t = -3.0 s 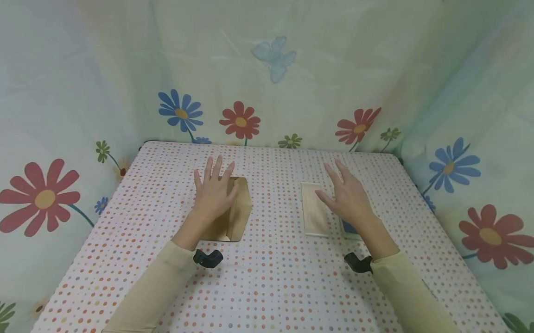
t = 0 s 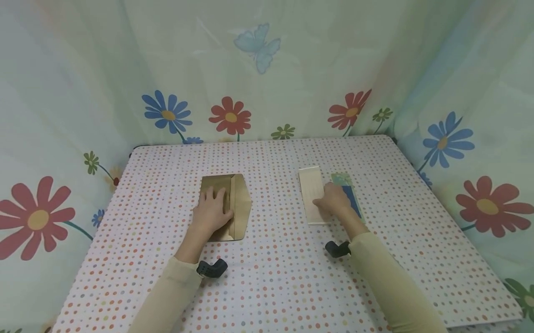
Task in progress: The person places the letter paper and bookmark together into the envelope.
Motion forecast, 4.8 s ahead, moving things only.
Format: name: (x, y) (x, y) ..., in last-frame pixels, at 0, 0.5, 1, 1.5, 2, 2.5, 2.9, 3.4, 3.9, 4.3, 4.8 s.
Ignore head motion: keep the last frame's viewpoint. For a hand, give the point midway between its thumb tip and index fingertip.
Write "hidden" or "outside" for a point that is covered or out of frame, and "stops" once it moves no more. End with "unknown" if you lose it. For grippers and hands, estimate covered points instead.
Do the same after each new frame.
cream lined letter paper: (313, 194) (314, 196) (313, 196) (304, 194) (297, 191) (288, 190) (281, 189) (273, 188) (268, 189) (264, 190) (259, 193)
right hand: (332, 196) (336, 194) (335, 195) (327, 191) (319, 189) (309, 188) (302, 187) (295, 185) (290, 186) (285, 187) (279, 189)

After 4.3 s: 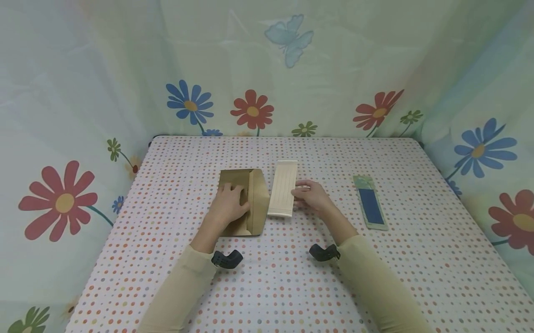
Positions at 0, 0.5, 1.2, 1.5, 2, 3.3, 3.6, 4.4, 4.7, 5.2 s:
cream lined letter paper: (283, 189) (278, 191) (271, 193) (269, 193) (265, 193) hidden (258, 199) (257, 199) stops
right hand: (305, 186) (299, 188) (293, 190) (291, 190) (287, 191) unknown

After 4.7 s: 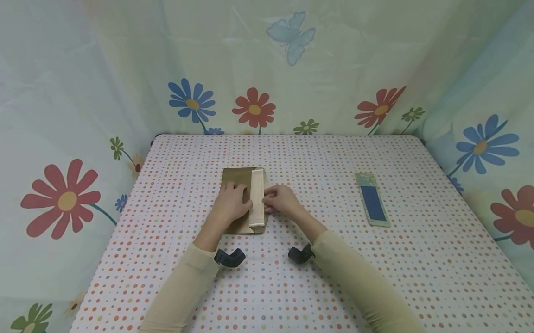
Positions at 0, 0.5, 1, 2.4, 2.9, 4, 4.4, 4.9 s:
right hand: (275, 196) (271, 196) (269, 198) (322, 188) (358, 182) (417, 194) (408, 200) (402, 202)

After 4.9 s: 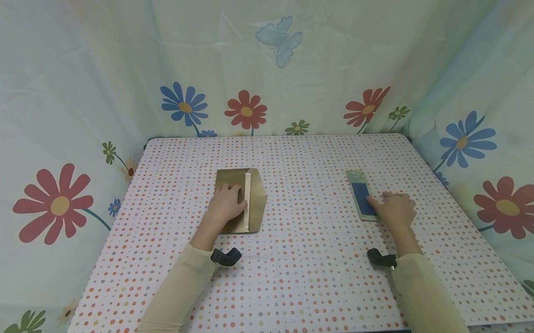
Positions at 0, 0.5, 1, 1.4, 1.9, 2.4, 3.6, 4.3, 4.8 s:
right hand: (391, 197) (387, 197) (384, 198) (382, 199) (381, 199) (381, 199) (382, 196) stops

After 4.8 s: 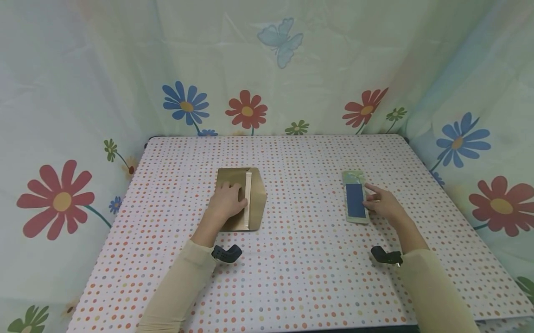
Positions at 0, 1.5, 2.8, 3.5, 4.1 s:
blue and green bookmark: (355, 197) (347, 194) (336, 190) (330, 188) (323, 187)
right hand: (377, 193) (368, 190) (359, 186) (353, 185) (346, 183)

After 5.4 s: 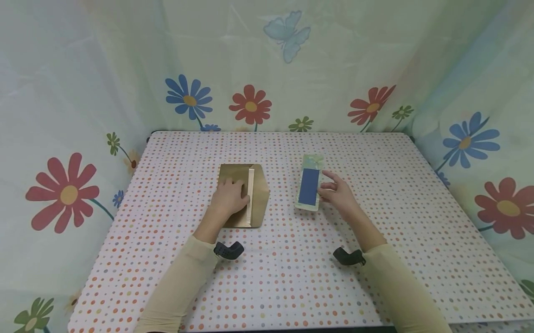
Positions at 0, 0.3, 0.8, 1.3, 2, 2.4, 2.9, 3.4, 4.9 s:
blue and green bookmark: (310, 183) (305, 183) (300, 185) (298, 185) (295, 184) (293, 184) (288, 185) (285, 185) (279, 187)
right hand: (333, 180) (329, 181) (323, 181) (321, 180) (318, 181) (315, 181) (310, 182) (307, 181) (300, 183)

